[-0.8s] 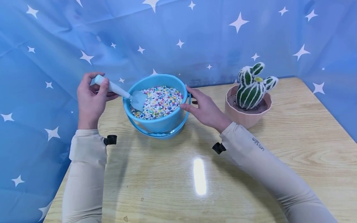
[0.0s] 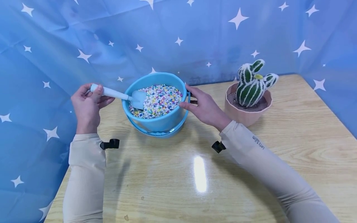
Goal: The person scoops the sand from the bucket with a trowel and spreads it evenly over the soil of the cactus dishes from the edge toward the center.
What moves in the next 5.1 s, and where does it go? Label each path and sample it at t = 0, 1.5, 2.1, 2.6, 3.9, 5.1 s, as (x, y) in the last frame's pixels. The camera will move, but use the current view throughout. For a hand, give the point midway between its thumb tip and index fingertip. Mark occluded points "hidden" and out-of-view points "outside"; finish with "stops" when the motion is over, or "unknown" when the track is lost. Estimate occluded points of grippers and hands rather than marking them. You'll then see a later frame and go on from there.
light blue trowel with white handle: (121, 95) (133, 92) (154, 86) (168, 84) (203, 84) (206, 85)
left hand: (105, 84) (110, 91) (128, 85) (144, 80) (182, 75) (186, 72)
right hand: (186, 92) (199, 95) (237, 103) (262, 103) unknown

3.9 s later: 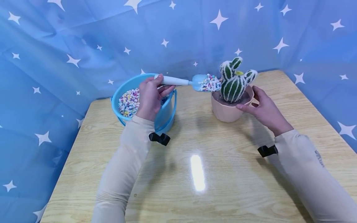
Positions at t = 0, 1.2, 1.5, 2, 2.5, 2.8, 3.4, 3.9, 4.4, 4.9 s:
light blue trowel with white handle: (187, 82) (191, 84) (190, 83) (190, 82) (191, 82) (191, 81) (194, 82) (197, 81) (197, 82) (189, 79)
left hand: (167, 74) (171, 72) (171, 71) (172, 70) (173, 69) (173, 68) (180, 66) (185, 63) (184, 64) (172, 62)

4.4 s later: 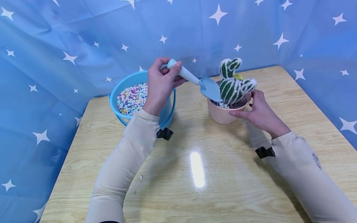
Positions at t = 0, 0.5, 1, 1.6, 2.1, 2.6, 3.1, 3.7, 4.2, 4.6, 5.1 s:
light blue trowel with white handle: (195, 80) (187, 77) (155, 74) (109, 79) (103, 83) (108, 87) (112, 93) (115, 95) (115, 95) (117, 93) (117, 91)
left hand: (182, 62) (170, 60) (132, 60) (83, 67) (80, 68) (90, 70) (94, 80) (98, 83) (96, 85) (95, 90) (95, 91)

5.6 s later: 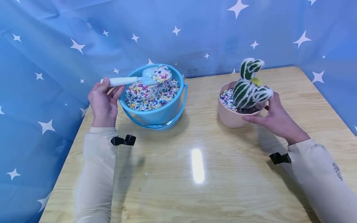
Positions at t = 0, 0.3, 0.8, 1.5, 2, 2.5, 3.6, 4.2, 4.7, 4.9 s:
light blue trowel with white handle: (136, 79) (140, 77) (154, 73) (182, 72) (193, 75) (196, 79) (200, 83) (201, 86) stops
left hand: (112, 78) (115, 74) (128, 68) (156, 63) (168, 64) (173, 66) (178, 67) stops

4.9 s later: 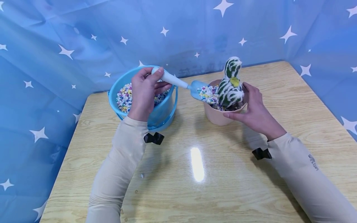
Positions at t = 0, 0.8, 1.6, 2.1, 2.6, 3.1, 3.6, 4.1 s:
light blue trowel with white handle: (186, 85) (187, 85) (188, 86) (188, 86) (189, 85) (191, 86) (190, 86) (144, 76)
left hand: (165, 68) (167, 67) (170, 67) (171, 66) (173, 64) (177, 61) (175, 61) (118, 61)

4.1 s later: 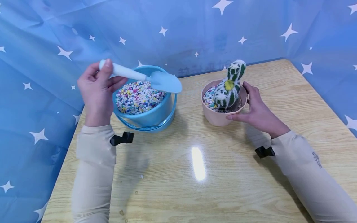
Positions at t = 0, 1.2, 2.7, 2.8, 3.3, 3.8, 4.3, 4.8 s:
light blue trowel with white handle: (142, 77) (100, 89) (115, 101) (115, 101) (116, 100) (116, 99) (116, 98) (118, 93)
left hand: (115, 61) (80, 62) (92, 90) (92, 91) (91, 92) (90, 94) (90, 97) (94, 95)

